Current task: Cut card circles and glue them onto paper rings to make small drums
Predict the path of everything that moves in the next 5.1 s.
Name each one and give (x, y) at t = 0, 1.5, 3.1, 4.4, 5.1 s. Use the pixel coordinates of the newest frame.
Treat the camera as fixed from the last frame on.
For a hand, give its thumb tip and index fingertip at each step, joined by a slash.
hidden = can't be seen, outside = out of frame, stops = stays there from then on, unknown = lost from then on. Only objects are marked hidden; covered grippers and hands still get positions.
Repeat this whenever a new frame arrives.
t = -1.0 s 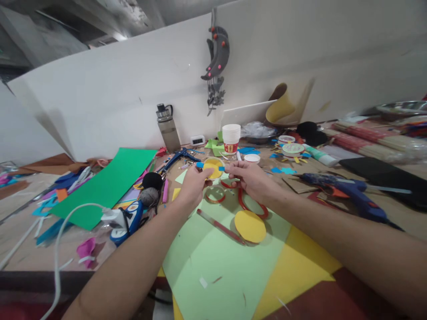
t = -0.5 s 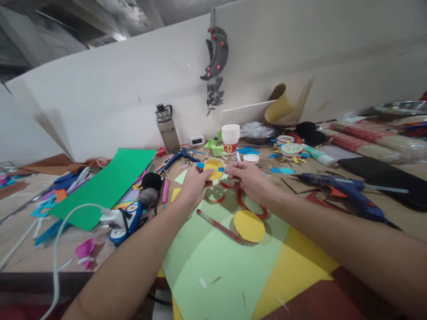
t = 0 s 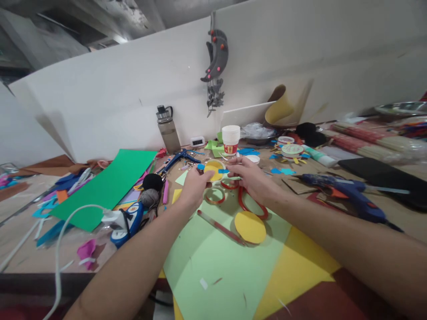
white paper drum with yellow face and blue tabs: (213, 170) (206, 168) (217, 170) (198, 168) (198, 169)
left hand: (216, 171)/(211, 169) (216, 169)/(206, 165) (223, 174)/(216, 172) (202, 167)/(197, 164) (200, 168)/(197, 163)
right hand: (226, 167)/(231, 163) (221, 172)/(220, 166) (223, 173)/(227, 172) (233, 160)/(235, 168) (220, 201)/(208, 183)

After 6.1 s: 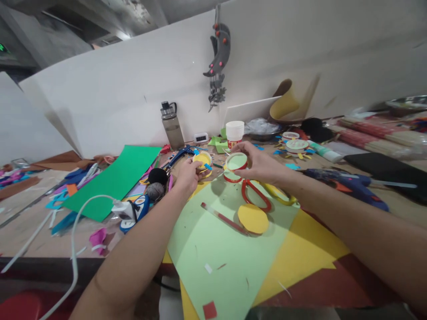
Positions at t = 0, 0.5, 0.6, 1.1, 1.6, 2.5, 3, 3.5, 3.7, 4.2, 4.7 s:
white paper drum with yellow face and blue tabs: (202, 164) (200, 164) (200, 164) (200, 164) (199, 163) (210, 162) (216, 163) (216, 159) (216, 156) (217, 157) (218, 159)
yellow card circle on red ring: (253, 219) (253, 219) (253, 219) (253, 219) (253, 219) (230, 159) (227, 162) (227, 158) (227, 156) (229, 157) (227, 159)
pale green card circle on red ring: (237, 162) (227, 181) (225, 181) (222, 180) (222, 189) (221, 195) stops
left hand: (204, 162)/(200, 158) (203, 162)/(198, 158) (202, 162)/(198, 158) (203, 162)/(199, 158) (202, 162)/(198, 157) (215, 163)/(212, 156) (225, 164)/(224, 155) (212, 151)/(220, 151) (214, 154)/(218, 147) (221, 163)/(220, 146) (224, 167)/(222, 145)
right hand: (232, 173)/(231, 153) (231, 187)/(210, 167) (236, 180)/(220, 161) (233, 186)/(221, 184) (226, 181)/(219, 180) (230, 170)/(221, 149) (224, 173)/(221, 153) (229, 165)/(222, 146) (232, 169)/(223, 143) (234, 163)/(222, 145) (233, 164)/(221, 147)

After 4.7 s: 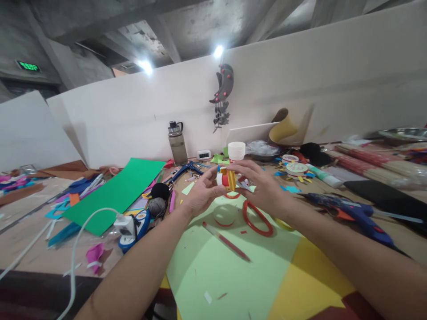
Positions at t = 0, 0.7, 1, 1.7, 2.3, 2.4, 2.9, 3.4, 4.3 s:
yellow card circle on red ring: (231, 180) (230, 181) (230, 181) (229, 179) (229, 180) (229, 180) (221, 179) (222, 181) (228, 179)
left hand: (228, 187)/(226, 165) (230, 190)/(227, 168) (230, 192)/(227, 168) (230, 192)/(225, 167) (231, 186)/(232, 178) (231, 186)/(231, 178) (220, 182)/(221, 174) (219, 180)/(223, 177) (218, 177)/(228, 172)
right hand: (236, 185)/(225, 168) (239, 185)/(224, 169) (237, 185)/(223, 170) (230, 188)/(225, 166) (230, 189)/(228, 170) (232, 189)/(227, 170) (228, 190)/(228, 167) (227, 192)/(226, 170) (229, 187)/(230, 168)

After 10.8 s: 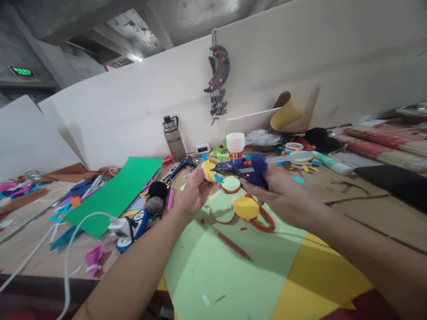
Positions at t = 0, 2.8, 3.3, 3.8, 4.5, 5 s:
white paper drum with yellow face and blue tabs: (209, 171) (205, 168) (203, 168) (204, 169) (215, 170) (221, 176)
yellow card circle on red ring: (246, 208) (246, 208) (246, 208) (246, 207) (237, 171) (234, 177)
blue hot glue gun: (252, 166) (325, 186) (346, 192) stops
left hand: (202, 165)/(207, 160) (196, 162)/(200, 164) (193, 162)/(200, 161) (194, 163)/(200, 164) (216, 177)/(213, 161) (226, 186)/(223, 164)
right hand: (243, 181)/(238, 175) (307, 183)/(320, 185) (223, 227)/(212, 194) (246, 219)/(235, 196) (238, 186)/(232, 157) (234, 189)/(229, 164)

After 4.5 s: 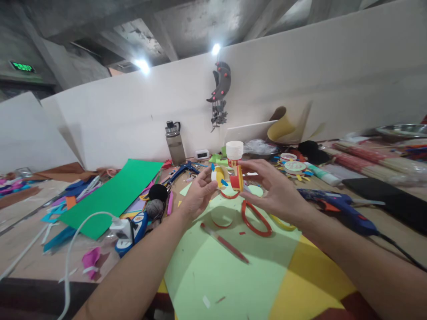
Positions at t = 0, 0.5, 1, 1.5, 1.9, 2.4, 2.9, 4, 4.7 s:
white paper drum with yellow face and blue tabs: (218, 175) (224, 180) (225, 183) (226, 184) (227, 185) (215, 176) (223, 182) (230, 185) (232, 184)
yellow card circle on red ring: (239, 177) (235, 183) (234, 184) (233, 185) (233, 185) (216, 170) (225, 177) (233, 187) (234, 187)
left hand: (219, 181)/(216, 166) (228, 190)/(226, 169) (231, 195)/(228, 171) (231, 196)/(228, 172) (232, 197)/(227, 172) (205, 168)/(217, 171) (215, 174)/(224, 174) (237, 191)/(238, 183) (233, 187)/(234, 180)
right hand: (240, 190)/(235, 163) (236, 194)/(231, 169) (236, 195)/(230, 170) (237, 196)/(228, 171) (237, 196)/(227, 173) (243, 180)/(236, 166) (238, 188)/(229, 169) (240, 181)/(235, 176) (238, 184)/(235, 180)

